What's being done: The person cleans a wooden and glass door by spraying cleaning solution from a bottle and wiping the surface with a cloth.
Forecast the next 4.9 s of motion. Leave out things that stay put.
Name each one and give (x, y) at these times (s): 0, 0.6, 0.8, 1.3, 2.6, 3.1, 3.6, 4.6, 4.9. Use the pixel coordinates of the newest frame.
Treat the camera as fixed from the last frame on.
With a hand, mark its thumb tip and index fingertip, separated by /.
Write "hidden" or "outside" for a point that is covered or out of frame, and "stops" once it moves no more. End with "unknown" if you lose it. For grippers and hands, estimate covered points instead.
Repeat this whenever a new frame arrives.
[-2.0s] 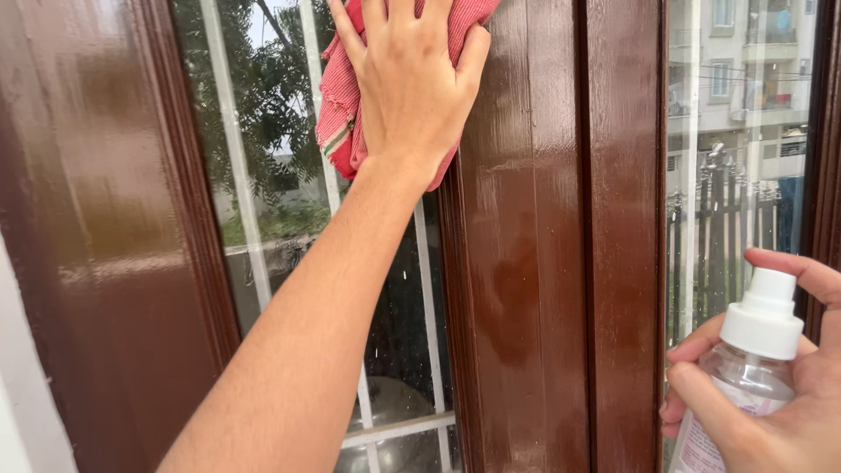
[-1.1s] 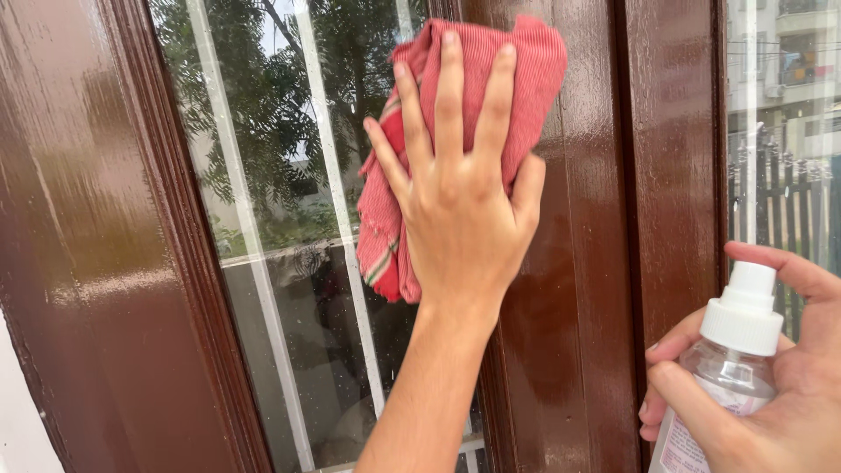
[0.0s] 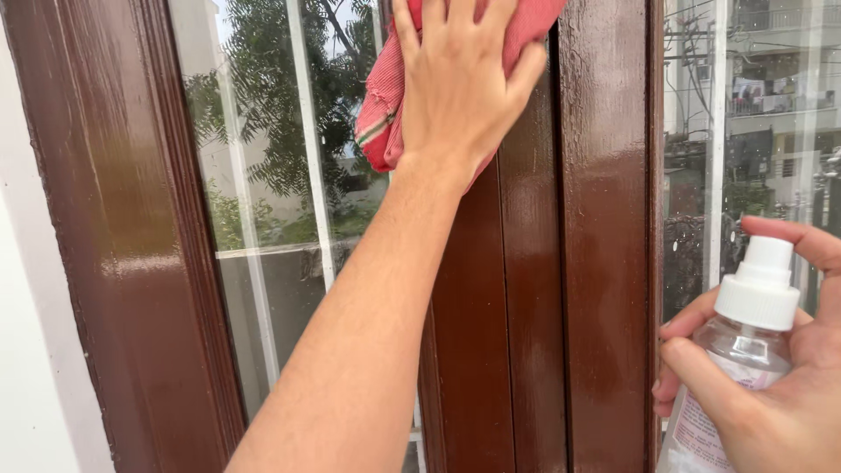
red striped cloth: (453, 53) (478, 155) (481, 211) (445, 132) (510, 109) (526, 115) (518, 191) (456, 161) (459, 246)
clear spray bottle with white nozzle: (729, 374) (680, 358) (677, 336) (704, 258) (791, 283) (717, 238) (680, 238) (668, 244) (666, 244)
left hand: (540, 49)/outside (531, 176)/(535, 77) (535, 231)/(536, 137) (492, 130)/(492, 33) (579, 106)/(587, 6) (593, 131)/(620, 30) (576, 213)/(604, 124) (525, 172)/(516, 74) (529, 265)/(516, 174)
right hand: (688, 337)/(763, 227) (639, 319)/(698, 232) (632, 299)/(685, 205) (663, 229)/(709, 130) (732, 248)/(798, 136) (676, 209)/(724, 104) (641, 207)/(680, 113) (630, 212)/(672, 127) (623, 209)/(666, 123)

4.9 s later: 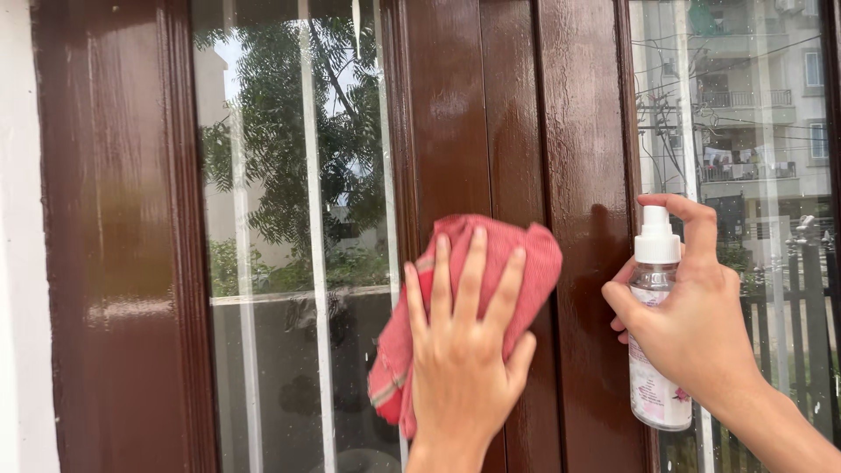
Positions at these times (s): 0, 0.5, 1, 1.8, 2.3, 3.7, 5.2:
red striped cloth: (460, 315) (456, 350) (432, 198) (447, 358) (504, 280) (561, 254) (596, 382)
clear spray bottle with white nozzle: (658, 319) (656, 322) (657, 321) (655, 320) (661, 320) (708, 357) (738, 360)
left hand: (528, 336)/(516, 250) (513, 356)/(510, 278) (497, 198)/(482, 113) (509, 372)/(499, 290) (562, 288)/(551, 203) (606, 260)/(616, 182) (658, 409)/(659, 326)
right hand: (616, 284)/(650, 207) (610, 283)/(642, 205) (618, 284)/(655, 204) (619, 285)/(654, 208) (622, 288)/(656, 206) (662, 326)/(680, 246) (692, 324)/(730, 252)

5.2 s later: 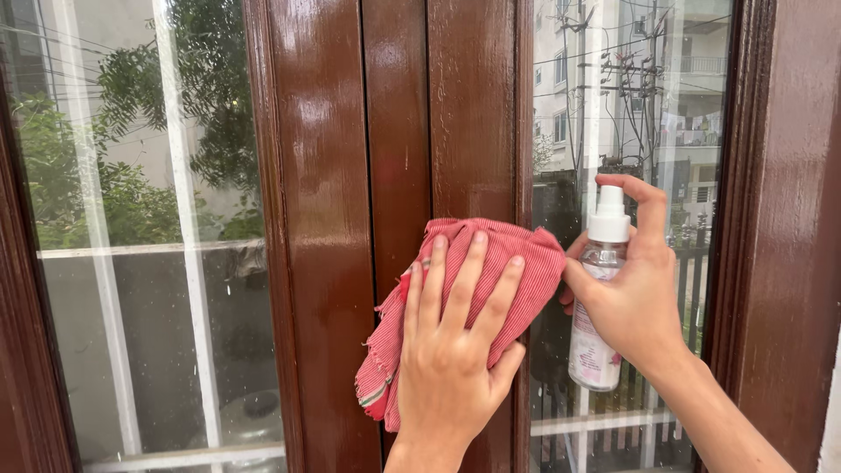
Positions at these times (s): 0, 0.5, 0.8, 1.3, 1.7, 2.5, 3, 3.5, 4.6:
red striped cloth: (457, 313) (466, 135) (481, 100) (486, 171) (485, 264) (482, 406) (343, 168) (341, 288) (64, 94)
clear spray bottle with white nozzle: (601, 290) (605, 288) (605, 287) (607, 289) (605, 289) (606, 289) (603, 289) (594, 290) (413, 304)
left hand: (518, 338)/(517, 254) (530, 128)/(536, 38) (555, 91)/outside (548, 183)/(555, 95) (550, 278)/(546, 193) (513, 417)/(514, 352) (397, 155)/(383, 64) (408, 300)/(392, 216) (157, 100)/outside
right hand: (565, 257)/(607, 182) (575, 261)/(611, 180) (576, 263)/(612, 183) (580, 262)/(618, 187) (574, 257)/(620, 185) (577, 263)/(615, 187) (575, 262)/(616, 187) (569, 261)/(610, 186) (388, 269)/(427, 167)

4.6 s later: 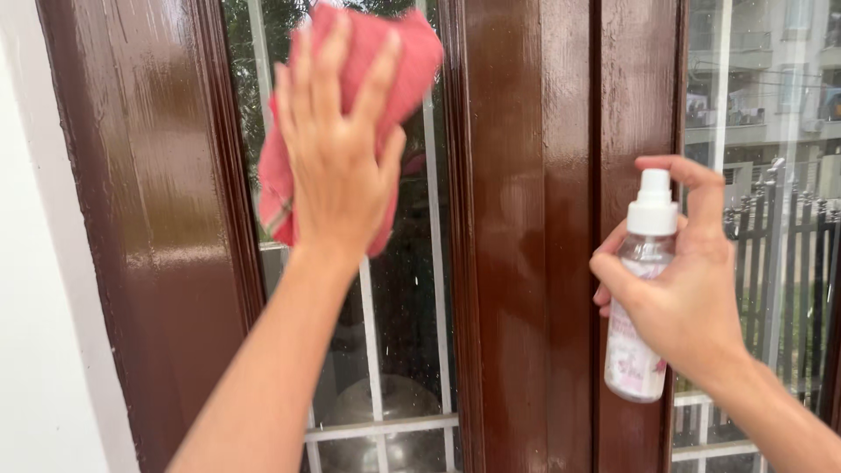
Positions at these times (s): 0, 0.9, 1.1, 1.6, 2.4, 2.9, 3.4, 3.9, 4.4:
red striped cloth: (344, 125) (369, 277) (368, 337) (247, 136) (306, 274) (322, 350) (243, 217) (187, 133) (189, 196)
clear spray bottle with white nozzle: (643, 286) (549, 318) (546, 333) (541, 330) (450, 296) (451, 297) (452, 297) (458, 299) (463, 297)
left hand: (399, 124)/(395, 35) (424, 304)/(429, 234) (419, 359)/(436, 306) (304, 142)/(311, 74) (365, 294)/(362, 223) (375, 378)/(387, 317) (306, 221)/(307, 161) (253, 137)/(229, 47) (247, 206)/(229, 124)
right hand: (609, 258)/(651, 171) (516, 281)/(557, 192) (509, 293)/(553, 196) (501, 292)/(540, 186) (420, 266)/(443, 185) (424, 270)/(442, 191) (425, 271)/(446, 190) (430, 271)/(451, 191) (434, 271)/(458, 193)

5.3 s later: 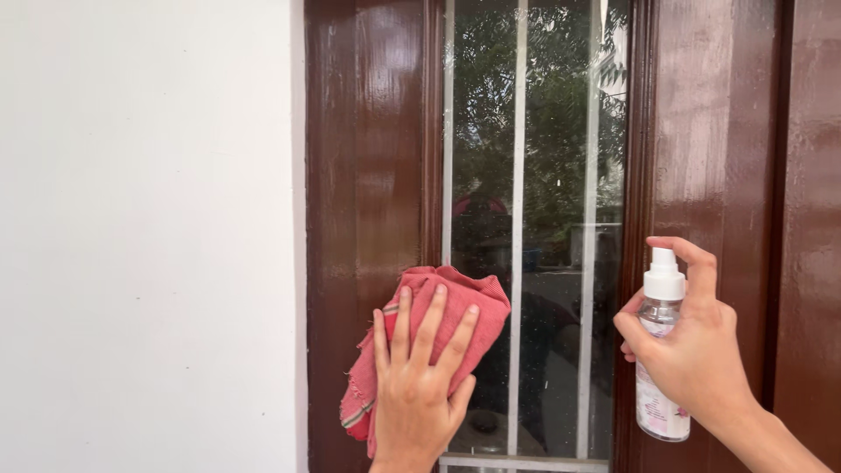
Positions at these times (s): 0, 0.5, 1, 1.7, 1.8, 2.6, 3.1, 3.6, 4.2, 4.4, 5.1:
red striped cloth: (420, 355) (379, 190) (357, 127) (344, 207) (343, 213) (331, 327) (327, 185) (337, 266) (329, 350) (322, 249) (361, 371)
clear spray bottle with white nozzle: (662, 346) (657, 344) (660, 345) (661, 346) (662, 346) (663, 346) (653, 341) (600, 303) (517, 303) (504, 308) (462, 257)
left hand: (469, 369)/(472, 307) (421, 189)/(417, 116) (400, 125)/(384, 47) (384, 212)/(366, 142) (383, 221)/(365, 151) (368, 331)/(351, 265) (365, 180)/(343, 106) (375, 274)/(358, 212) (364, 355)/(349, 294) (360, 260)/(339, 192) (391, 385)/(382, 334)
right hand: (622, 309)/(657, 244) (623, 311)/(661, 250) (628, 307)/(667, 249) (631, 309)/(668, 250) (633, 310)/(668, 250) (633, 309)/(666, 249) (622, 305)/(660, 244) (566, 273)/(600, 201) (484, 276)/(506, 196) (472, 281)/(495, 204) (427, 226)/(456, 154)

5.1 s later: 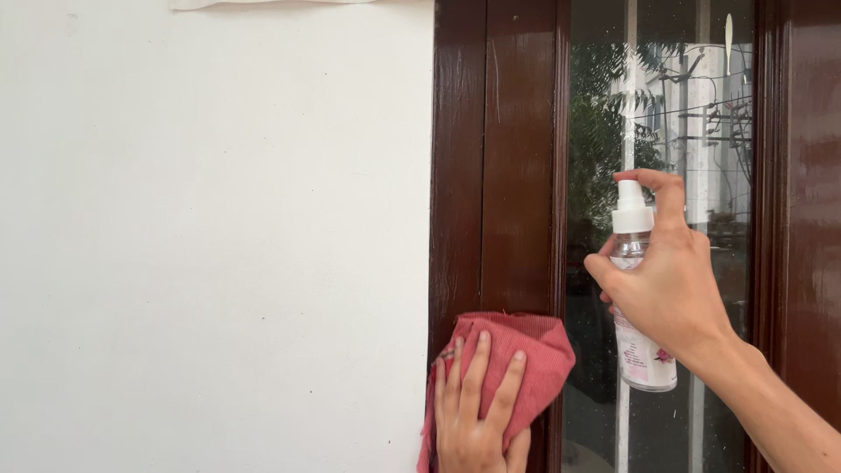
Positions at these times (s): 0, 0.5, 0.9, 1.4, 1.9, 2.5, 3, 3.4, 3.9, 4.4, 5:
red striped cloth: (494, 401) (532, 453) (516, 446) (515, 447) (525, 423) (478, 166) (487, 236) (489, 317) (493, 410) (499, 435) (500, 157)
clear spray bottle with white nozzle: (640, 288) (601, 249) (591, 245) (592, 316) (636, 328) (667, 342) (644, 337) (630, 354) (620, 360) stops
left hand: (524, 416)/(517, 363) (540, 432)/(524, 395) (539, 439)/(525, 403) (533, 436)/(520, 398) (534, 435)/(518, 390) (523, 141)/(511, 74) (531, 243)/(511, 175) (535, 336)/(520, 264) (528, 434)/(524, 380) (530, 447)/(512, 410) (546, 146)/(550, 81)
right hand: (596, 255)/(628, 184) (565, 224)/(583, 151) (545, 223)/(561, 156) (538, 292)/(534, 224) (584, 298)/(589, 222) (624, 314)/(639, 232) (608, 307)/(636, 233) (593, 324)/(621, 250) (586, 324)/(623, 261) stops

